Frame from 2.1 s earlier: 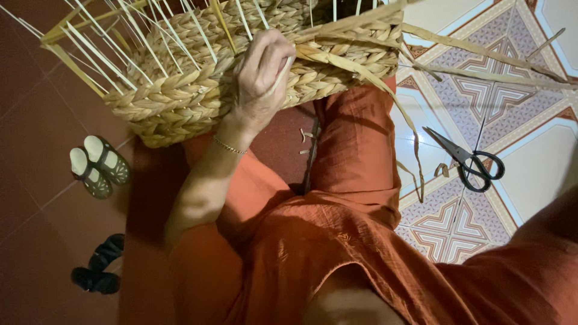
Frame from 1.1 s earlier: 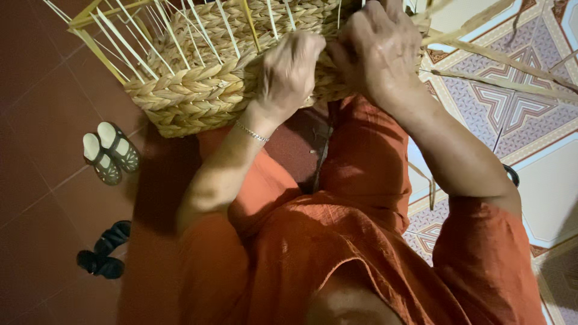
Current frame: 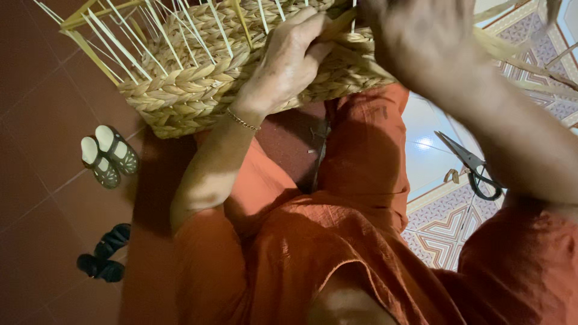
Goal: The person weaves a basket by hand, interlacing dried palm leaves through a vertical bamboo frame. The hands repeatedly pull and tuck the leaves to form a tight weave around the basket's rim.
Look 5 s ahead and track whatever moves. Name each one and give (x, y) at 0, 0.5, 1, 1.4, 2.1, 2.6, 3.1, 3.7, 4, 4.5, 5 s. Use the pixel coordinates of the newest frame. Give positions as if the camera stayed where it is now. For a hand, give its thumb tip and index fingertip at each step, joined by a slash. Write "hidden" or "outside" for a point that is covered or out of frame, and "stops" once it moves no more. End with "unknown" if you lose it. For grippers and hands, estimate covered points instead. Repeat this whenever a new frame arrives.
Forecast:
bunch of dried palm leaf strands: (479, 43) (398, 55) (387, 69) (377, 65) (426, 48) (424, 44) (438, 47) (383, 43) (399, 42) (469, 60) (437, 33)
left hand: (330, 41)/(333, 28) (329, 25)/(336, 10) (330, 29)/(326, 25) (323, 13)/(319, 9) (337, 14)/(342, 13) (328, 25)/(349, 10) (323, 34)/(348, 15) (351, 57)/(348, 27) (344, 23)/(347, 12) (336, 14)/(332, 12) (336, 10)/outside
right hand: (375, 19)/(375, 11) (386, 19)/(381, 19) (357, 33)/(368, 16) (360, 36)/(377, 34) (370, 69)/(379, 50) (390, 69)/(384, 59) (384, 59)/(389, 46) (382, 34)/(381, 9) (380, 26)/(390, 8) (367, 27)/(389, 28) (372, 61)/(392, 46)

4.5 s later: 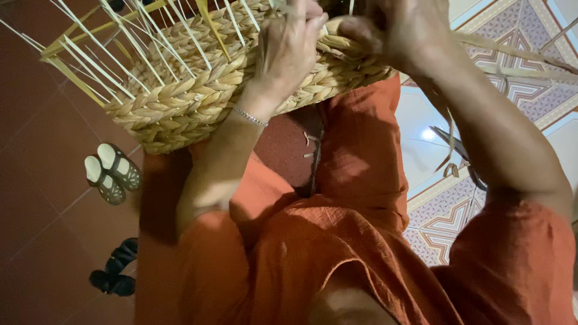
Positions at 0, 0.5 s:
bunch of dried palm leaf strands: (456, 50) (420, 25)
left hand: (319, 15)/(314, 13) (318, 11)/outside
right hand: (350, 25)/(372, 24) (357, 59)/(376, 42)

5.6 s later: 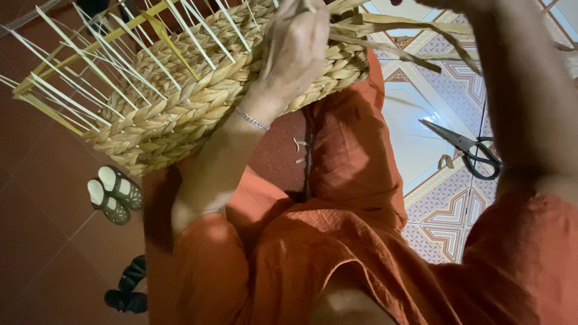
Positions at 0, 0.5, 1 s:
bunch of dried palm leaf strands: (397, 34) (396, 52) (394, 33)
left hand: (325, 10)/(326, 20) (320, 20)/(318, 19) (319, 7)/outside
right hand: (366, 13)/(370, 10) (344, 15)/(357, 6) (364, 52)/(386, 27)

